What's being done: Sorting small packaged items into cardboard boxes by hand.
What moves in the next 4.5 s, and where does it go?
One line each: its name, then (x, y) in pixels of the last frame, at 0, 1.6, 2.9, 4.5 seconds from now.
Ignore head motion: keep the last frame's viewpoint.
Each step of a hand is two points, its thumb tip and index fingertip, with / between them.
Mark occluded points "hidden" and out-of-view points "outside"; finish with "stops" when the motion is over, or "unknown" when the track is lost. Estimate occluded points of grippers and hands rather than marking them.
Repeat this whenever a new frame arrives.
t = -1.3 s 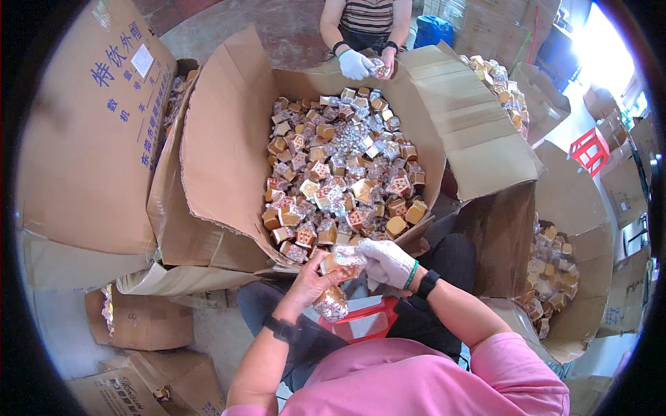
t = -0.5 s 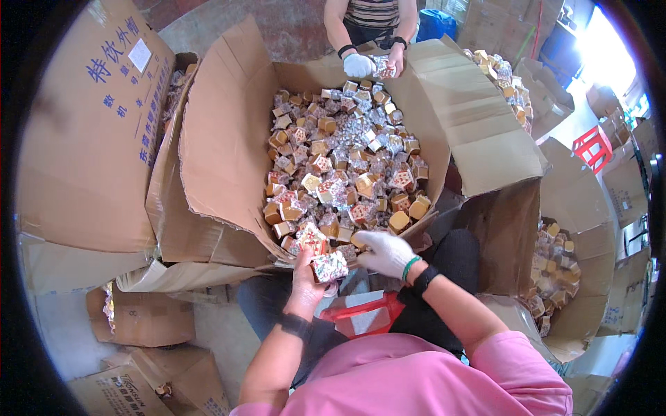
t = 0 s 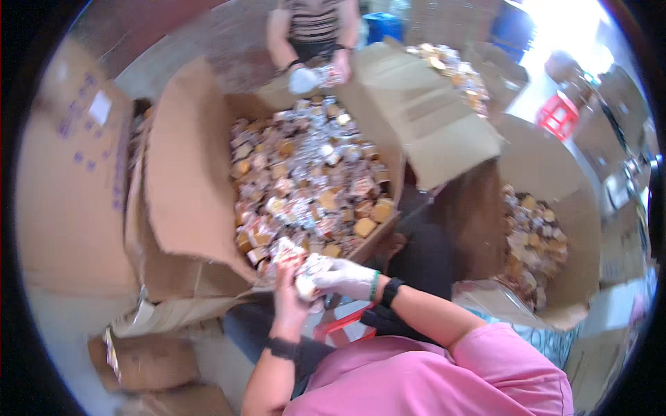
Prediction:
left hand: (287, 265)/(293, 257) (322, 281)/(314, 270) (319, 274)/(294, 253) (285, 261)/(292, 261)
right hand: (314, 281)/(304, 275) (342, 233)/(346, 218) (322, 265)/(318, 251) (342, 232)/(337, 229)

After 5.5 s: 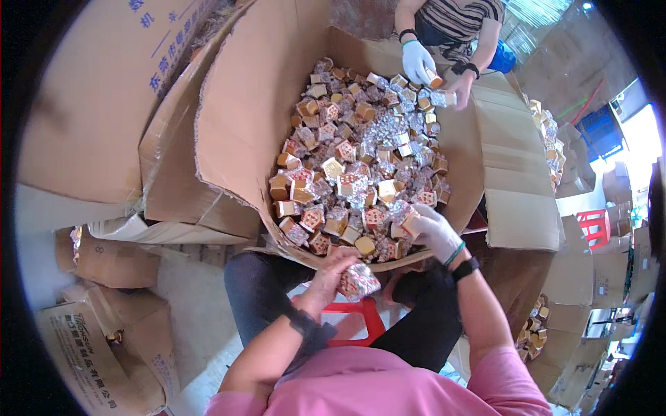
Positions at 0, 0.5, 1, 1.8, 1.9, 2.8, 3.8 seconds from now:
wrapped gingerbread house ornament: (358, 282) (364, 297) (364, 271) (327, 274) (353, 264) hidden hidden
wrapped gingerbread house ornament: (406, 222) (360, 242) (347, 237) (329, 229) (364, 227) hidden hidden
left hand: (355, 257)/(360, 254) (361, 266)/(369, 253) (354, 287)/(345, 258) (332, 242)/(334, 236) (360, 230)/(366, 229) (374, 217)/(373, 218) (361, 256)/(355, 237)
right hand: (416, 220)/(409, 213) (373, 263)/(376, 255) (385, 254)/(381, 272) (400, 265)/(403, 266) (378, 285)/(382, 288) (390, 290)/(389, 293) (367, 295)/(365, 296)

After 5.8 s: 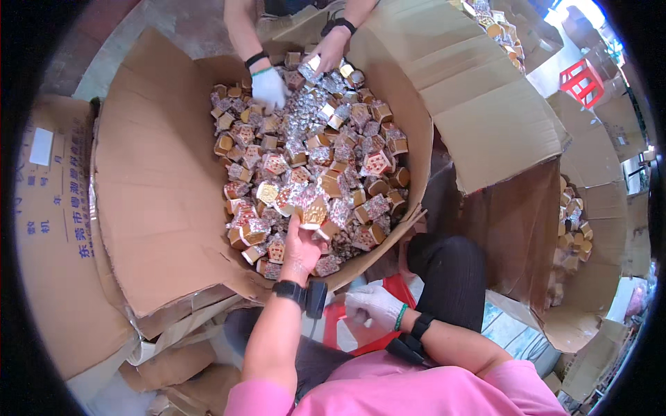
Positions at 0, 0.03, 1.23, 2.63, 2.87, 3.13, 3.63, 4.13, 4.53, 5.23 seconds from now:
wrapped gingerbread house ornament: (313, 211) (311, 212) (297, 298) (278, 293) (259, 285) (243, 265) (243, 258) (250, 268) (267, 257) hidden
wrapped gingerbread house ornament: (334, 220) (334, 220) hidden (316, 286) (305, 290) (293, 290) (292, 293) (281, 280) (296, 281) hidden
left hand: (294, 214)/(312, 213) (291, 217)/(310, 215) (300, 312)/(288, 289) (251, 295)/(276, 273) (238, 288)/(258, 266) (227, 285)/(243, 260) (231, 277)/(246, 252) (239, 273)/(251, 249) (254, 260)/(271, 243) (526, 258)/(522, 258)
right hand: (350, 304)/(352, 309) (350, 303)/(353, 309) (325, 301)/(332, 290) (330, 258)/(338, 278) (323, 277)/(332, 287) (314, 287)/(317, 291) (308, 287)/(313, 301) (303, 260)/(302, 254) (353, 265)/(357, 251) (374, 272)/(371, 263)

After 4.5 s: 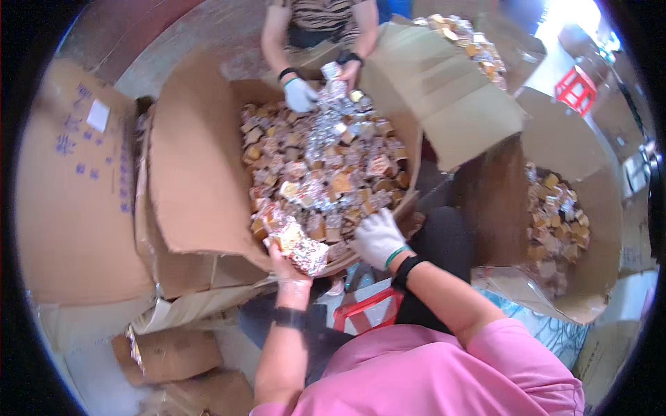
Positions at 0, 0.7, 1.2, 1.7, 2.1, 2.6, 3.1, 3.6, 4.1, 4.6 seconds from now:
wrapped gingerbread house ornament: hidden hidden hidden (341, 192) (340, 196) (353, 203) (366, 198) (321, 217) (316, 250) (305, 254)
wrapped gingerbread house ornament: hidden hidden hidden hidden hidden hidden hidden (342, 210) (330, 232) (313, 231)
left hand: (276, 236)/(291, 223) (497, 209)/(498, 216) (296, 229)/(289, 225) (304, 196)/(307, 205) (339, 205)/(337, 192) (350, 190)/(350, 190) (363, 189)/(357, 185) (312, 211)/(319, 202) (306, 250)/(312, 235) (280, 244)/(294, 235)
right hand: (359, 244)/(362, 235) (376, 249)/(373, 240) (384, 233)/(383, 230) (385, 244)/(384, 243) (382, 246)/(381, 248) (376, 245)/(375, 249) (374, 244)/(374, 247) (375, 226)/(374, 244) (340, 246)/(347, 263) (324, 242)/(328, 264)

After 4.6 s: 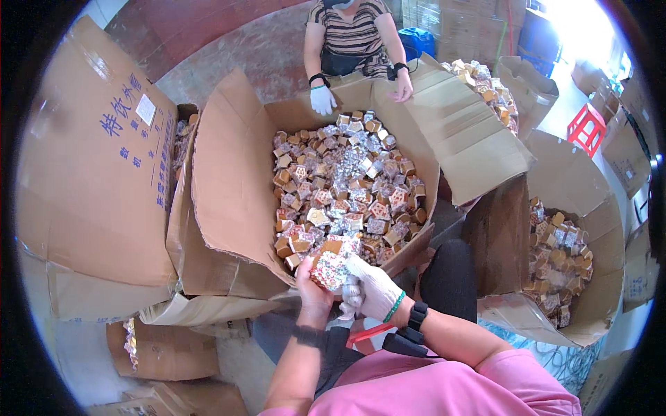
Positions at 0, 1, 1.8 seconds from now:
wrapped gingerbread house ornament: (329, 270) (317, 281) (327, 292)
wrapped gingerbread house ornament: (341, 249) (342, 271) (350, 273)
left hand: (308, 258)/(321, 252) (291, 269)/(316, 258) (309, 273)/(328, 268)
right hand: (351, 258)/(353, 278) (353, 269)/(355, 269) (370, 264)/(376, 275)

